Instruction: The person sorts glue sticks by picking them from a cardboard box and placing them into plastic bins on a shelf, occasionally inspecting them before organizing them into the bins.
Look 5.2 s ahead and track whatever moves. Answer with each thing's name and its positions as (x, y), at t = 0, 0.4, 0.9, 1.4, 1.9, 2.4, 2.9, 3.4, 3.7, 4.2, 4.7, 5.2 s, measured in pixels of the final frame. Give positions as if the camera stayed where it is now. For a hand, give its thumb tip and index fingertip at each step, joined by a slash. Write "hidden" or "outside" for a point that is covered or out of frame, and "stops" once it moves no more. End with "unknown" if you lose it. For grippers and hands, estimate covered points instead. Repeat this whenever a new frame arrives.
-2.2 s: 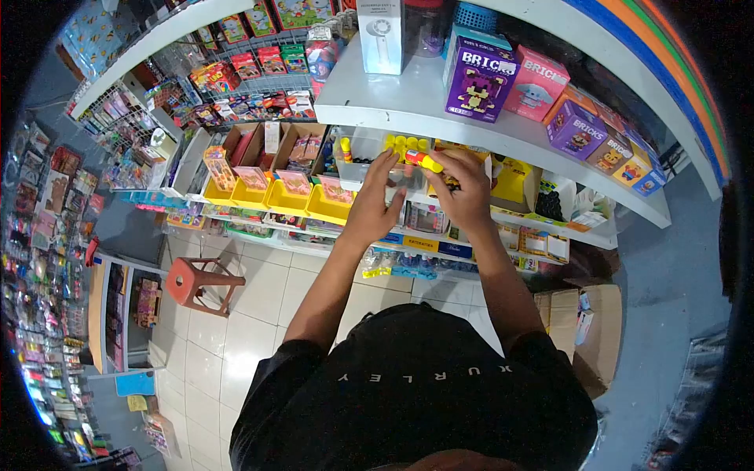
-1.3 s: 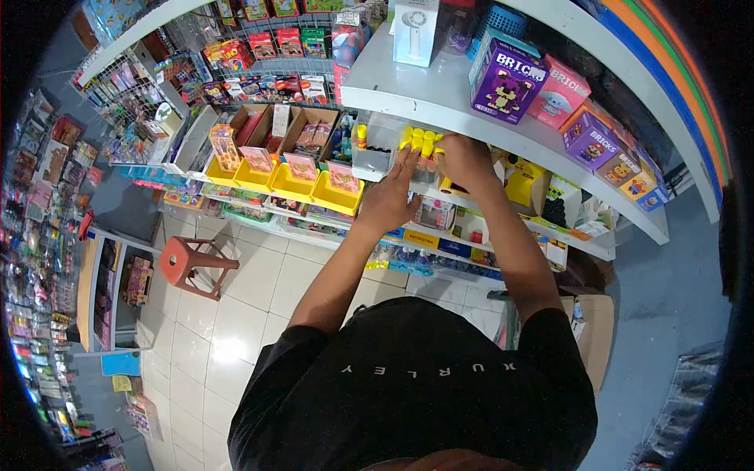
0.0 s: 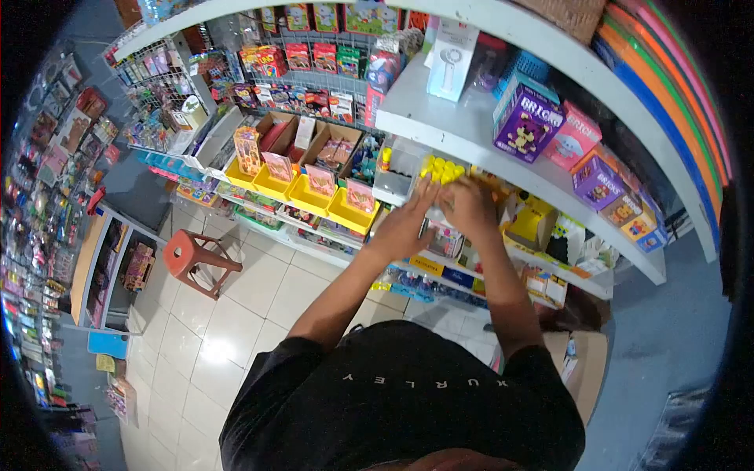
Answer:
yellow glue stick with red label: (456, 174) (446, 193) (447, 202) hidden hidden hidden hidden hidden hidden hidden hidden hidden
left hand: (433, 231)/(434, 182) (411, 283)/(411, 240) (392, 310)/(390, 269) (379, 324)/(382, 289) (436, 357)/(447, 330) (479, 439)/(484, 429) (497, 405)/(502, 396) (515, 378)/(517, 371) (541, 389)/(543, 382) (550, 395)/(548, 387) (527, 394)/(522, 388) (513, 401)/(506, 395)
right hand: (446, 196)/(448, 190) (444, 197)/(448, 195) (448, 201)/(450, 188) (387, 317)/(389, 309) (463, 366)/(464, 359) (491, 426)/(493, 420) (506, 402)/(510, 396) (520, 390)/(522, 383) (546, 391)/(548, 386) (529, 407)/(527, 408) (531, 377)/(527, 379) (543, 343)/(536, 348)

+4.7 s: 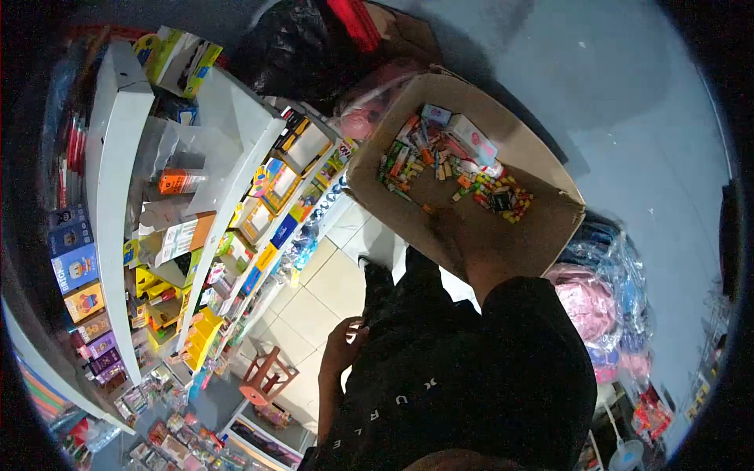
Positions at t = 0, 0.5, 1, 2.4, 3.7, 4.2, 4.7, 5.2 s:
white and green glue stick: hidden hidden hidden hidden (299, 373) (274, 402) (248, 390) (226, 374)
small yellow eraser: hidden hidden hidden hidden (310, 355) (299, 402) hidden hidden
left hand: (366, 330)/(362, 321) (364, 345)/(358, 338) (363, 337)/(360, 331) (378, 348)/(373, 340) (287, 347)/(299, 341) (277, 390)/(284, 390) (278, 396)/(282, 390) (237, 371)/(247, 372)
right hand: (427, 218)/(433, 218) (396, 169)/(402, 176) (409, 187)/(416, 190) (397, 181)/(402, 178) (301, 370)/(300, 356) (268, 392)/(266, 385) (246, 379)/(238, 370) (225, 363)/(216, 353)

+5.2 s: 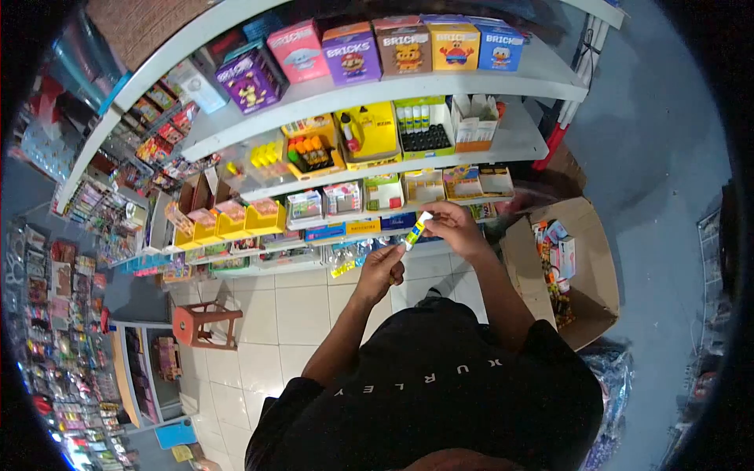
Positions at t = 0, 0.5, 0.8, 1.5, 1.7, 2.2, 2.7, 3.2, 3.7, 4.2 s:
white and green glue stick: (416, 231) (437, 177) (426, 124) (428, 116) stops
small yellow eraser: hidden hidden hidden hidden hidden hidden hidden hidden (376, 179) (397, 217)
small yellow eraser: hidden hidden hidden hidden hidden hidden hidden hidden (373, 188) (395, 227)
left hand: (401, 245)/(403, 257) (421, 199)/(422, 199) (418, 176)/(417, 154) (412, 185)/(404, 148) (411, 186)/(404, 149) (410, 185)/(404, 149) (410, 184)/(404, 149) (408, 169)/(405, 148) (361, 156)/(380, 155) (390, 194)/(407, 196)
right hand: (428, 222)/(421, 209) (448, 169)/(446, 161) (435, 127)/(431, 116) (434, 107)/(430, 94) (433, 100)/(431, 92) (429, 96)/(427, 89) (427, 95)/(424, 86) (430, 97)/(423, 84) (406, 148)/(403, 138) (399, 218)/(399, 211)

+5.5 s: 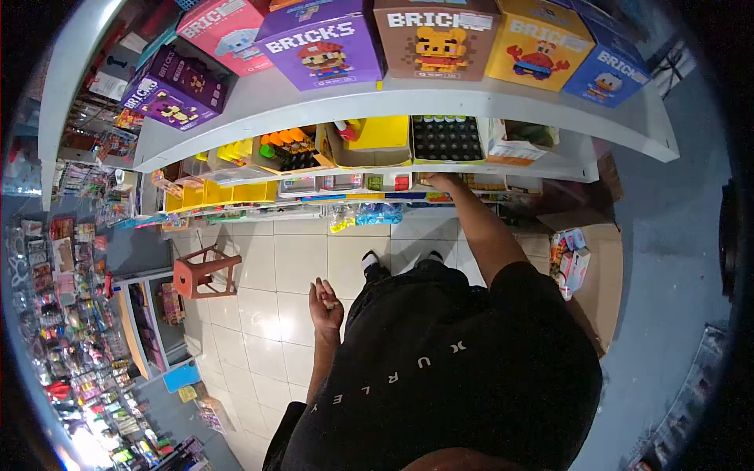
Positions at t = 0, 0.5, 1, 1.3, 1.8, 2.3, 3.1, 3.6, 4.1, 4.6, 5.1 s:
small yellow eraser: hidden hidden hidden hidden (359, 229) (407, 229) hidden hidden hidden hidden hidden
left hand: (310, 284)/(319, 276) (309, 279)/(315, 273) (309, 276)/(317, 271) (306, 269)/(313, 263) (341, 197)/(363, 192) (387, 184)/(423, 185) (359, 233)/(369, 230) (344, 251)/(354, 245) (343, 251)/(353, 247) (370, 240)/(377, 237) (423, 251)/(428, 250)
right hand: (425, 173)/(428, 169) (425, 172)/(427, 162) (432, 189)/(427, 180) (434, 194)/(429, 186) (423, 212)/(427, 207) (411, 237)/(420, 225) (450, 202)/(451, 194) (436, 180)/(432, 176) (431, 179)/(433, 172) (418, 259)/(420, 254) (445, 314)/(450, 309)

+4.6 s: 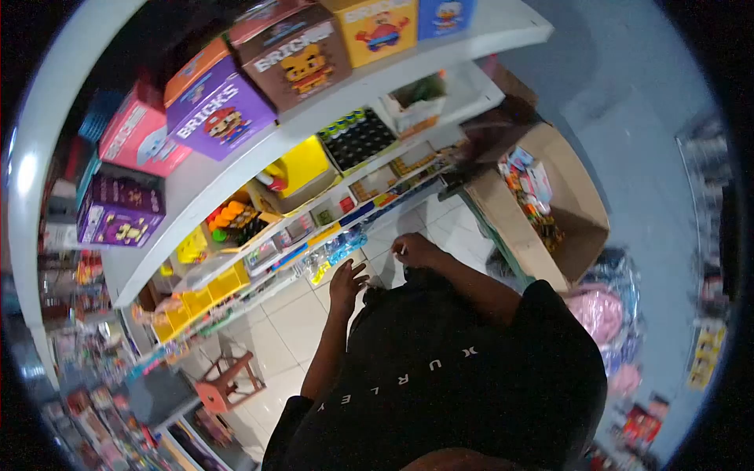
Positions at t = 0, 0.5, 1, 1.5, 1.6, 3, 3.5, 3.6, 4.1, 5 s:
left hand: (347, 265)/(352, 260) (396, 247)/(401, 245) (461, 245)/(459, 244) (460, 254)/(454, 253) (456, 255)/(452, 255) (459, 267)/(455, 268) (456, 275)/(450, 279) (459, 274)/(452, 278) (455, 286)/(448, 290) (451, 281)/(445, 284)
right hand: (396, 257)/(396, 252) (448, 287)/(450, 280) (551, 216)/(551, 213) (534, 234)/(539, 233) (537, 233)/(543, 231) (547, 234)/(539, 234) (548, 238)/(543, 233) (549, 238)/(543, 233) (551, 231)/(544, 227) (555, 229)/(547, 225)

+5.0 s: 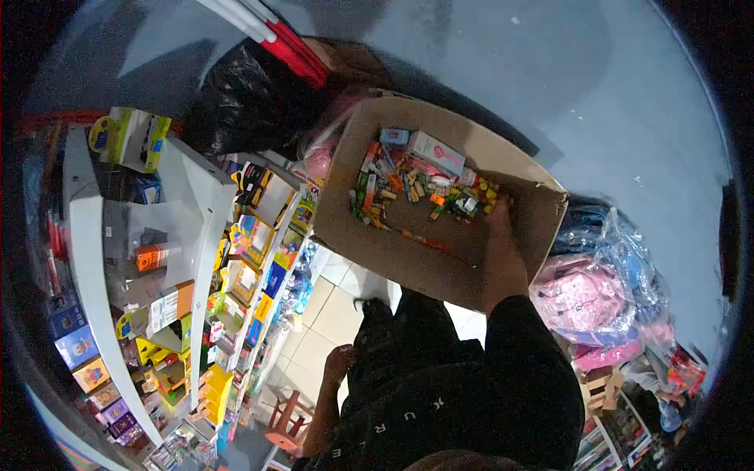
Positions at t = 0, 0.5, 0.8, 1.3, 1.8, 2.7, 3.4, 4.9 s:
yellow glue stick with red label: (489, 206) (493, 224) (494, 222) (352, 265) (244, 411) (235, 389) (196, 407) (169, 438)
pair of yellow glue sticks: (487, 210) (475, 236) (477, 236) (358, 278) (238, 413) (241, 390) (215, 416) (197, 433)
left hand: (348, 348)/(351, 346) (326, 338)/(332, 335) (322, 340)/(328, 334) (286, 354)/(295, 342) (239, 419)/(240, 407) (225, 384)/(232, 380) (210, 414)/(218, 410) (195, 434)/(187, 424)
right hand: (501, 188)/(490, 184) (487, 212)/(478, 209) (476, 218)/(470, 217) (351, 256)/(349, 258) (252, 423)/(252, 412) (233, 392)/(219, 382) (192, 410)/(182, 393) (170, 439)/(166, 436)

